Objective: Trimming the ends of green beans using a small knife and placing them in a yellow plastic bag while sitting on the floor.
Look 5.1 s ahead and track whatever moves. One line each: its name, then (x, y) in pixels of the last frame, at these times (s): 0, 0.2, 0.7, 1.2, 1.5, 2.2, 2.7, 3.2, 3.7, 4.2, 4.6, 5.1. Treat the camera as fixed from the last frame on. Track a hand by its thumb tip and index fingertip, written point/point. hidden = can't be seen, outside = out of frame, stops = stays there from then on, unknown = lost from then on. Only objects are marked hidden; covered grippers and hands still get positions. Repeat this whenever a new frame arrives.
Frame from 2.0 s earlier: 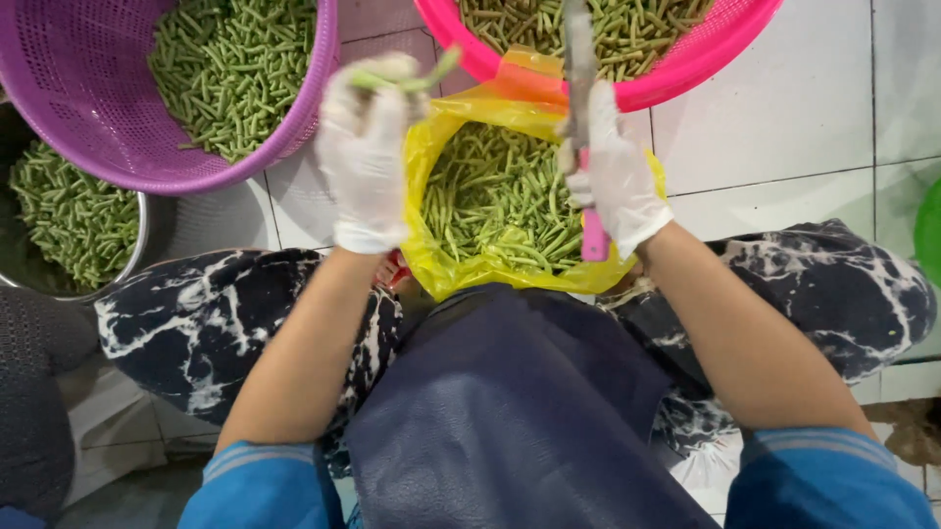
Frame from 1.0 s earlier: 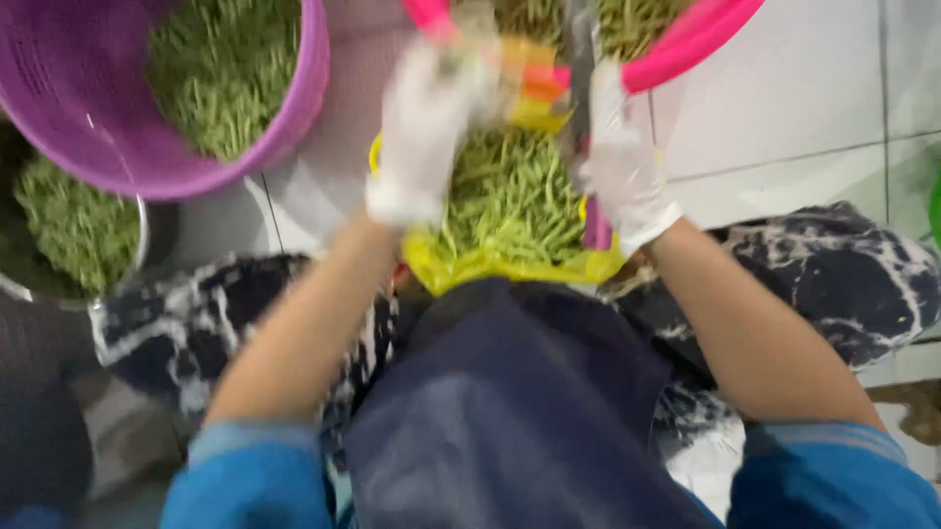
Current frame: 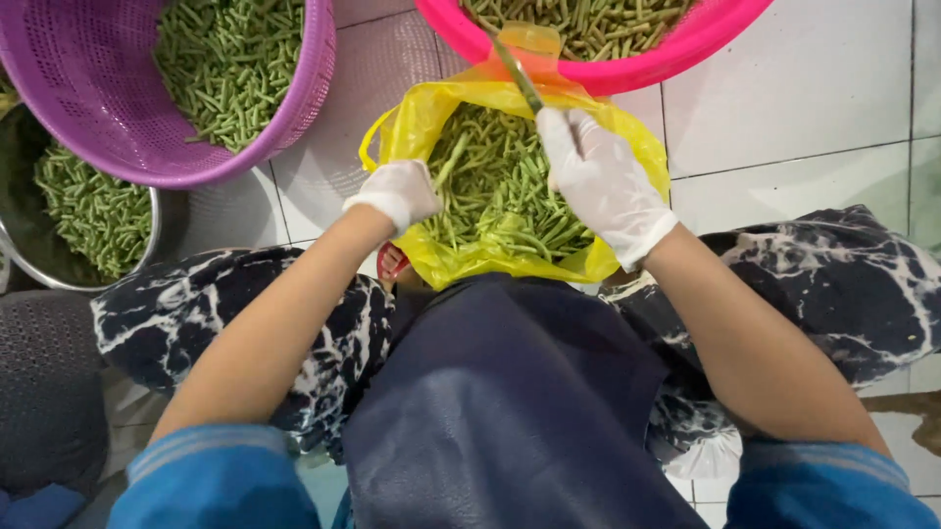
knife with pink handle: (535, 103) (527, 134) (528, 124) (494, 142) (495, 143) (519, 177) (608, 98) (522, 152) (549, 110) (511, 125) (473, 143) (437, 149)
green bean: (447, 168) (476, 180) (484, 208) (472, 174) (487, 174) (377, 141) (327, 137) (479, 212) (495, 176) (493, 183) (465, 178) (456, 164)
left hand: (434, 203)/(424, 199) (456, 222)/(453, 208) (488, 177)/(496, 170) (474, 192)/(473, 177) (481, 199)/(476, 188) (358, 121)/(385, 119) (299, 104)/(329, 96) (478, 183)/(505, 191) (479, 198)/(491, 216) (482, 192)/(499, 195) (468, 193)/(482, 157) (449, 174)/(462, 185)
right hand: (543, 117)/(542, 151) (494, 149)/(517, 157) (493, 143)/(488, 134) (508, 147)/(497, 119) (507, 147)/(500, 158) (522, 131)/(503, 184) (612, 79)/(577, 126) (489, 169)/(493, 162) (522, 161)/(520, 117) (499, 121)/(512, 88) (461, 143)/(475, 140) (464, 162)/(453, 138)

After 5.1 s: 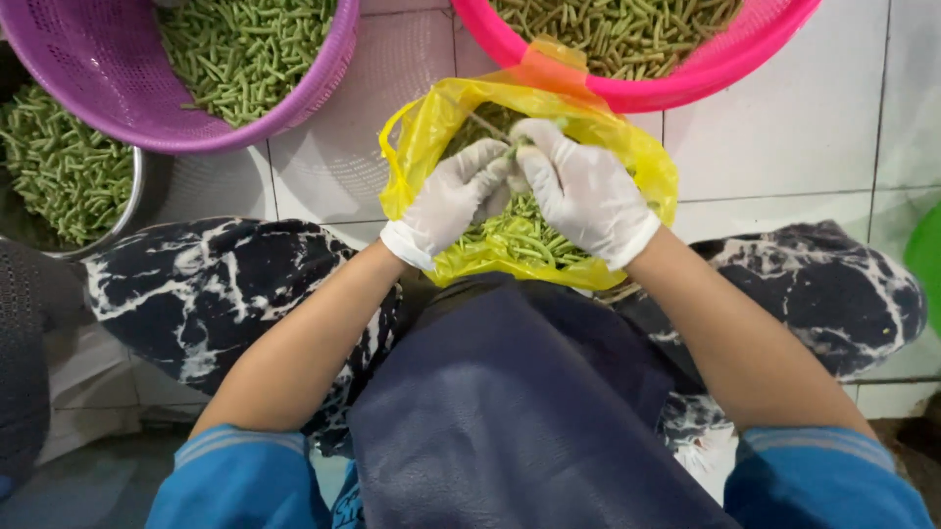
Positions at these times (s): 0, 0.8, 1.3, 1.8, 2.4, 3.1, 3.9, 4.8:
knife with pink handle: (500, 134) (604, 80) (596, 131) (574, 136) (614, 101) (552, 173) (573, 130) (551, 129)
green bean: hidden hidden (528, 140) (533, 177) (518, 167) (509, 153) (527, 163) (518, 164)
left hand: (504, 161)/(511, 174) (454, 210)/(459, 216) (486, 144)/(495, 139) (523, 190)/(523, 162) (516, 189)/(508, 168) (513, 164)/(521, 145) (520, 166)/(524, 137) (532, 178)/(539, 175)
right hand: (528, 150)/(516, 125) (606, 81)/(639, 22) (572, 136)/(580, 159) (549, 180)/(559, 156) (581, 135)/(572, 134) (564, 133)/(538, 192) (536, 170)/(555, 131) (529, 139)/(539, 144)

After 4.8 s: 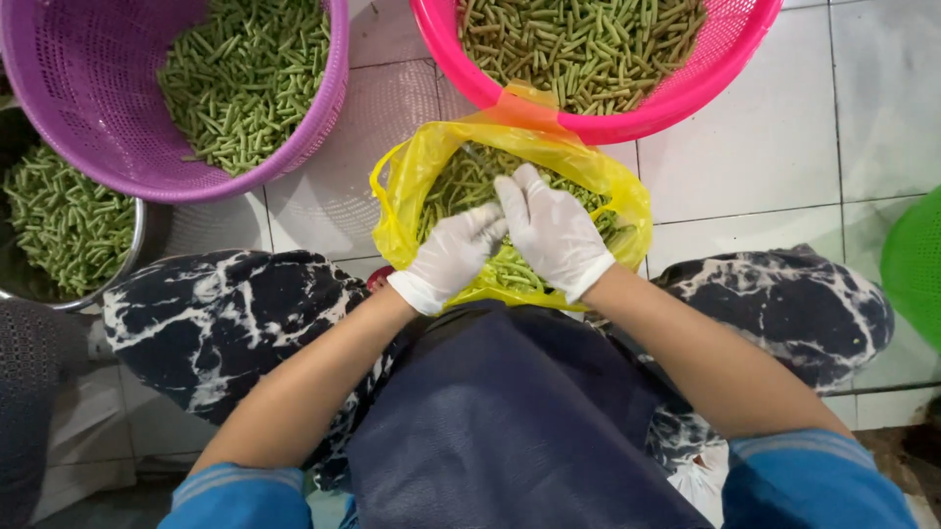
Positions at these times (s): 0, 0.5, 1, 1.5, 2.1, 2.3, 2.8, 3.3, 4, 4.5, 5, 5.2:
knife with pink handle: (519, 168) (506, 168) (456, 174) (633, 82) (567, 140) (555, 157) (558, 152) (538, 131) (546, 170) (559, 159) (545, 183) (552, 164)
green bean: hidden hidden hidden hidden hidden hidden (503, 185) (514, 185) (476, 164) (485, 159) (493, 172) (516, 242)
left hand: (508, 211)/(515, 208) (485, 207)/(462, 143) (477, 197)/(483, 207) (478, 232)/(494, 192) (460, 252)/(444, 261) (460, 264)/(449, 262) (470, 212)/(470, 207) (508, 208)/(506, 200) (501, 165)/(493, 152) (487, 152)/(472, 145) (513, 174)/(507, 158) (551, 213)/(539, 180)
right hand: (500, 178)/(511, 180) (491, 173)/(490, 174) (490, 192)/(482, 163) (596, 49)/(600, 63) (568, 152)/(583, 121) (554, 165)/(568, 139) (533, 162)/(539, 168) (545, 152)/(525, 135) (544, 147)/(525, 185) (579, 135)/(523, 198) (552, 149)/(523, 180) (522, 170)/(525, 175)

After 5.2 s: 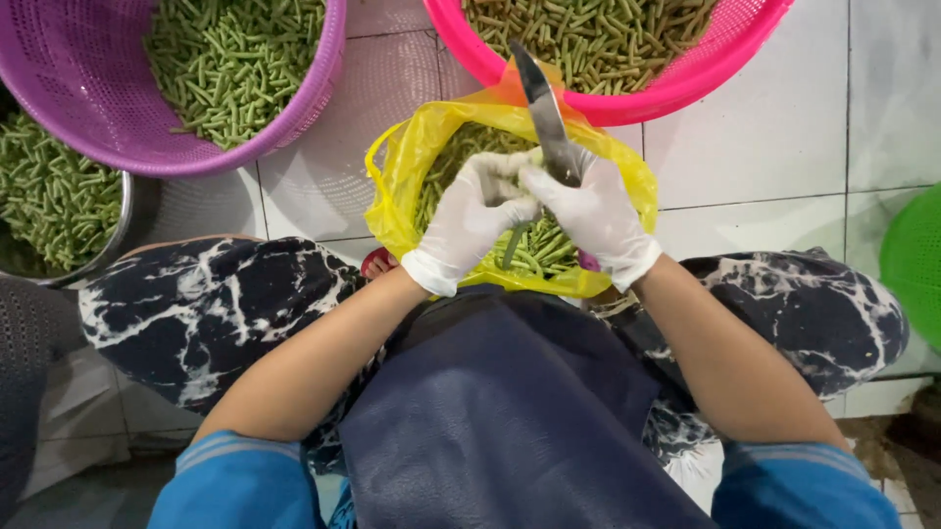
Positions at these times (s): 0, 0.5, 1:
knife with pink handle: (556, 150) (512, 158) (716, 49)
green bean: (516, 232) (530, 156) hidden
left hand: (554, 202)/(542, 167) (515, 177)/(514, 180) (512, 86)/(488, 54)
right hand: (524, 156)/(527, 161) (535, 177)/(521, 134) (676, 5)/outside

